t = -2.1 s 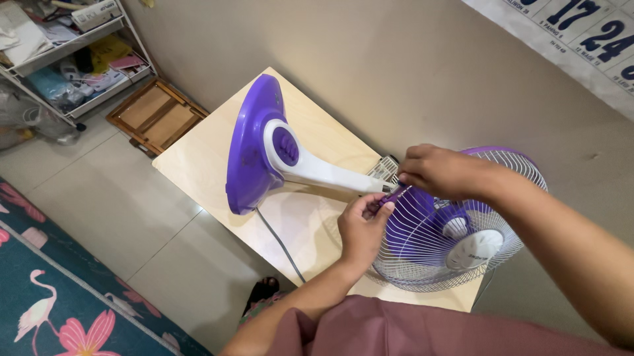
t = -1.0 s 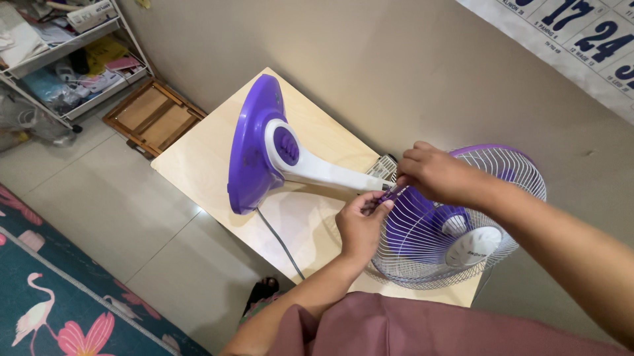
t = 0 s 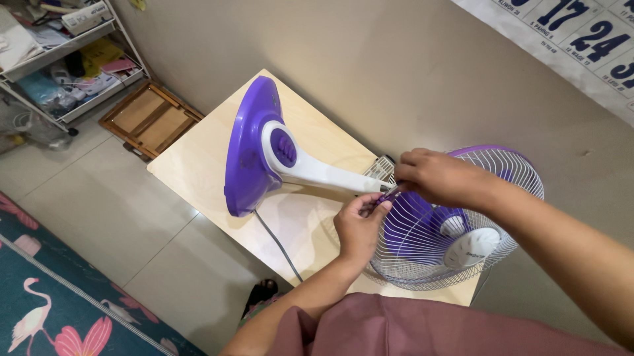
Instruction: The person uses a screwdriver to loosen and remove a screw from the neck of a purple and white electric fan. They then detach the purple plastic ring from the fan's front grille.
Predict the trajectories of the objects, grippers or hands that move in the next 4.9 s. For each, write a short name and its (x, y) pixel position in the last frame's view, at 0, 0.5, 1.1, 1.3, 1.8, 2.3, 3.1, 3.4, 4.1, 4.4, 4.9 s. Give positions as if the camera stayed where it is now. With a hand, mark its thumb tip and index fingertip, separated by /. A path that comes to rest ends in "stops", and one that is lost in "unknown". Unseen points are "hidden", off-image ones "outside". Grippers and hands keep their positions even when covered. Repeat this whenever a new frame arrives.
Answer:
blue-handled screwdriver: (397, 187) (400, 186) (403, 184) (402, 186) (403, 183) (400, 186) (405, 182) (408, 182) stops
left hand: (389, 203)/(382, 195) (390, 203)/(381, 190) (393, 205)/(386, 197) (391, 202)/(386, 195) (390, 202)/(383, 194) (389, 201)/(384, 192) (383, 217)/(376, 195) (378, 214)/(375, 201) (385, 218)/(379, 207) (383, 215)/(376, 214) (387, 211)/(378, 201)
right hand: (402, 189)/(404, 181) (377, 178)/(401, 177) (408, 180)/(397, 174) (409, 184)/(402, 178) (405, 190)/(406, 181) (401, 186)/(403, 183) (398, 195)/(395, 184) (400, 197)/(394, 186) (400, 196)/(396, 187) (401, 198)/(394, 184) (403, 193)/(396, 186)

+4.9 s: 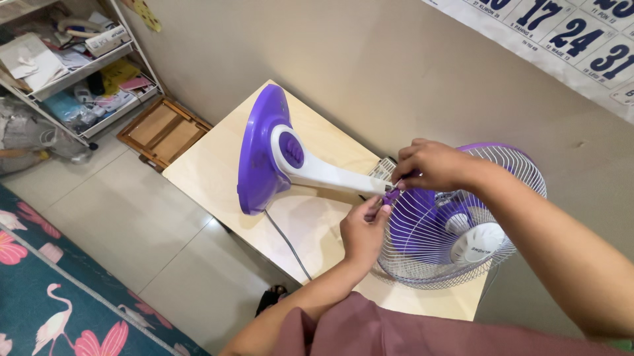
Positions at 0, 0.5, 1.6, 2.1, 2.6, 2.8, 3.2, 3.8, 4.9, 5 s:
blue-handled screwdriver: (408, 176) (408, 176) (408, 178) (407, 174) (407, 177) (404, 179) (407, 174) (407, 178) (413, 164) (412, 163)
left hand: (387, 207)/(379, 198) (387, 203)/(383, 196) (385, 204)/(378, 203) (386, 204)/(381, 200) (386, 201)/(383, 198) (385, 201)/(383, 199) (386, 201)/(384, 199) (389, 202)/(386, 189) (392, 194)/(390, 185) (391, 194)/(389, 186)
right hand: (402, 188)/(395, 183) (401, 188)/(394, 183) (399, 190)/(392, 183) (402, 189)/(395, 176) (407, 181)/(402, 173) (407, 179)/(402, 176) (408, 184)/(406, 176) (410, 184)/(401, 175) (502, 155)/(499, 145) (529, 159)/(520, 150)

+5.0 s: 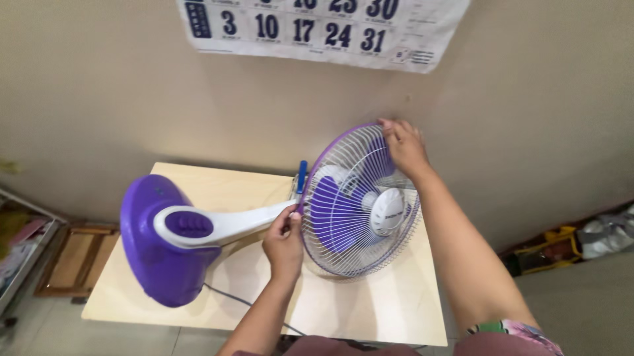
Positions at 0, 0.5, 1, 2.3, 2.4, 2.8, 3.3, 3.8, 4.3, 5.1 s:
blue-handled screwdriver: (302, 178) (299, 178) (295, 179) (304, 186) (302, 186) (310, 167) (309, 183) (304, 188) stops
left hand: (299, 214)/(296, 206) (296, 214)/(294, 205) (295, 214)/(292, 205) (306, 217)/(304, 210) (303, 216)/(302, 210) (303, 217)/(297, 209) (304, 222)/(299, 213) (306, 226)/(297, 211) (305, 227)/(297, 215) (298, 220)/(294, 207)
right hand: (387, 127)/(380, 122) (437, 158)/(422, 159) (426, 226)/(411, 219) (299, 181)/(296, 162) (297, 181)/(295, 164) (313, 163)/(311, 146) (316, 180)/(312, 165) (308, 185)/(306, 170) (309, 183)/(306, 167) (306, 181)/(302, 162)

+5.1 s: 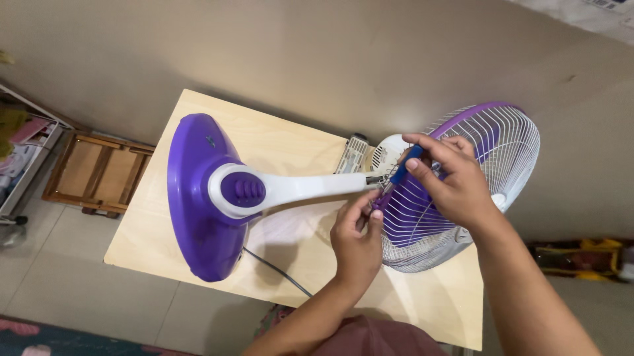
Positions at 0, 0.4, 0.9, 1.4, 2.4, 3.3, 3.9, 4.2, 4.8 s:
purple and white electric fan: (353, 183) (353, 186) (349, 188) (345, 192) (344, 195) stops
blue-handled screwdriver: (401, 172) (414, 160) (391, 190) (389, 188) (389, 186) (383, 191) (421, 175) (409, 170) (403, 174)
right hand: (409, 165)/(407, 137) (427, 152)/(427, 126) (394, 197)/(388, 186) (390, 201)/(388, 194) (391, 201)/(386, 193) (389, 206)/(385, 194) (410, 153)/(393, 159) (409, 158)/(402, 158) (408, 168)/(399, 163)

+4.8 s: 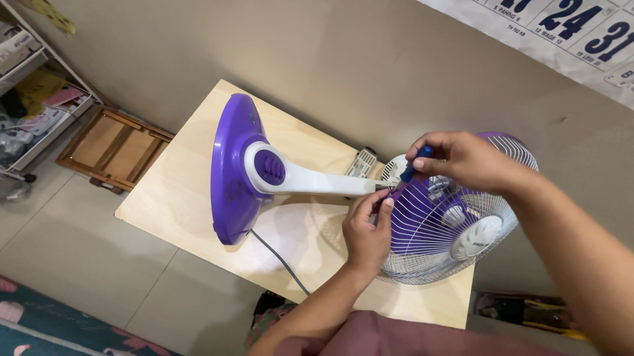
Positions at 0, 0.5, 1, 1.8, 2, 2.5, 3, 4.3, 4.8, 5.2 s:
blue-handled screwdriver: (410, 171) (411, 171) (407, 178) (403, 182) (402, 183) (401, 186) (402, 180) (396, 179) (413, 182) (427, 184)
right hand: (415, 165)/(407, 162) (417, 165)/(409, 164) (406, 166)/(407, 166) (397, 174)/(409, 174) (389, 168)/(409, 171) (408, 182)/(412, 181) (408, 183)/(403, 174) (402, 184)/(404, 178) (397, 180)/(399, 176) (407, 169)/(403, 164)

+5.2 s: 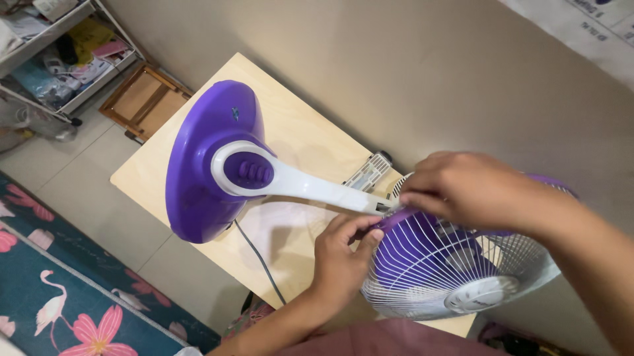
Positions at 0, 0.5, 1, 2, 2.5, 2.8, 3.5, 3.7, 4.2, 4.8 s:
purple and white electric fan: (357, 201) (353, 206) (334, 204) (326, 200) (327, 196) (328, 197) (329, 199) (330, 200) (349, 205) (363, 204)
blue-handled screwdriver: (431, 226) (454, 234) (377, 293) (378, 274) (366, 270) (340, 281) (355, 274) (362, 278) (375, 274) (416, 263)
left hand: (381, 232)/(378, 218) (377, 233)/(376, 221) (403, 230)/(403, 220) (405, 202)/(400, 219) (402, 218)/(403, 218) (403, 218)/(403, 217) (398, 221)/(400, 222) (400, 223)/(399, 220) (384, 252)/(395, 221) (388, 242)/(386, 227)
right hand: (405, 205)/(405, 195) (460, 247)/(459, 231) (374, 267)/(370, 264) (375, 242)/(372, 241) (362, 239)/(365, 248) (353, 259)/(370, 272) (363, 254)/(368, 265) (367, 254)/(370, 265) (373, 261)/(379, 261) (412, 247)/(421, 227)

